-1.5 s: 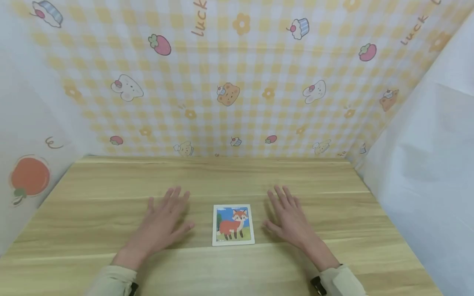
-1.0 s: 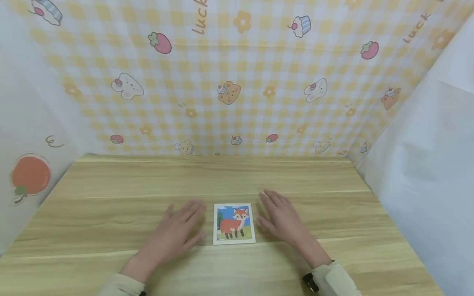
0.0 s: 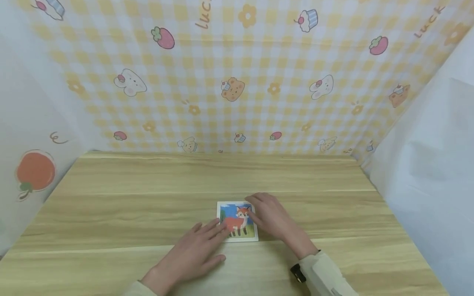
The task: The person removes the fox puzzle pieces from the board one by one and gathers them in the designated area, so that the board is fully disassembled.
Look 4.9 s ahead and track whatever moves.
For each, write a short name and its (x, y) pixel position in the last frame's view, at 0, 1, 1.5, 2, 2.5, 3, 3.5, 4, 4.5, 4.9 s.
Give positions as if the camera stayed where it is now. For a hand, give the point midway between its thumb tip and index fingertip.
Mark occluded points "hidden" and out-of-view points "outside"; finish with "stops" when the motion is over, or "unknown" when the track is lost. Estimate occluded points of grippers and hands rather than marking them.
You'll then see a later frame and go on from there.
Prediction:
right hand: (243, 208) (222, 207) stops

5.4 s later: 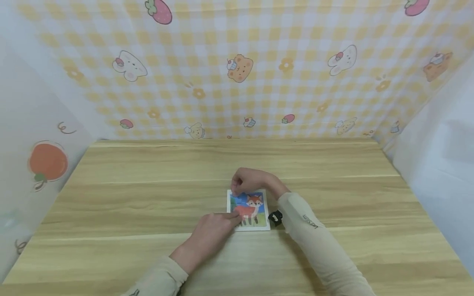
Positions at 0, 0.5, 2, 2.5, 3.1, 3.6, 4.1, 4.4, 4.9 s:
blue and green corner puzzle piece: (235, 198) (242, 190) (289, 182) stops
right hand: (232, 195) (240, 186) (288, 178) (289, 179) (289, 178) (288, 179) (288, 179) (288, 178) (287, 171)

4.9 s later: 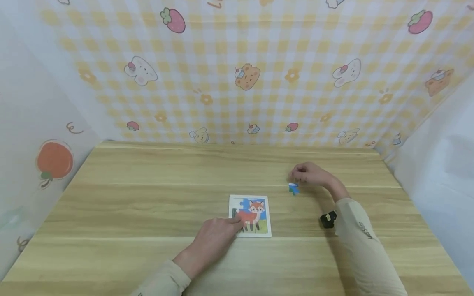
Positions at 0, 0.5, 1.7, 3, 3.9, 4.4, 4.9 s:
right hand: (290, 177) (287, 171) (249, 195) (246, 200) stops

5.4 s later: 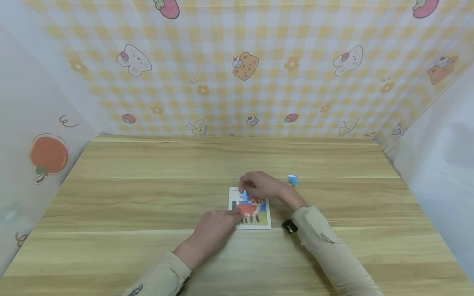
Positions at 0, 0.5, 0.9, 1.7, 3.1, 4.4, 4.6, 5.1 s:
left hand: (235, 223) (234, 222) (235, 221) (236, 221) (234, 221) (244, 225) stops
right hand: (240, 192) (241, 190) (246, 191) stops

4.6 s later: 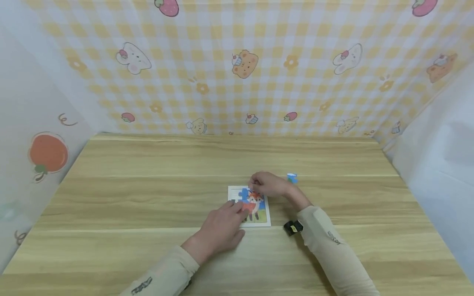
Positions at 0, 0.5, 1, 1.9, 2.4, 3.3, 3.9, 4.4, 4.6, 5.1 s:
blue sky puzzle piece with fox ear: (247, 194) (247, 194) (247, 194) (246, 194) (246, 194) (249, 190) (281, 172) (307, 173) (310, 176) (308, 178)
right hand: (248, 190) (248, 190) (248, 189) (248, 188) (246, 193) (246, 185) (280, 169) (309, 169) (312, 172) (310, 174)

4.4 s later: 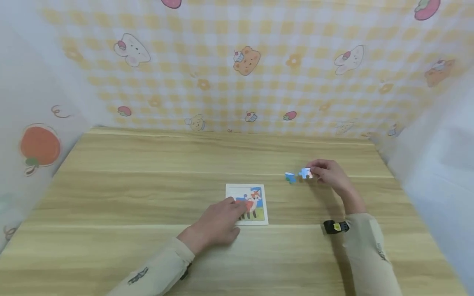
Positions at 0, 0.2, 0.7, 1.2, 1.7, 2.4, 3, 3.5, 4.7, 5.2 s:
right hand: (308, 169) (311, 172) (308, 173) (308, 174) (308, 175) (309, 177) (309, 175) (310, 172) (253, 192) (253, 193)

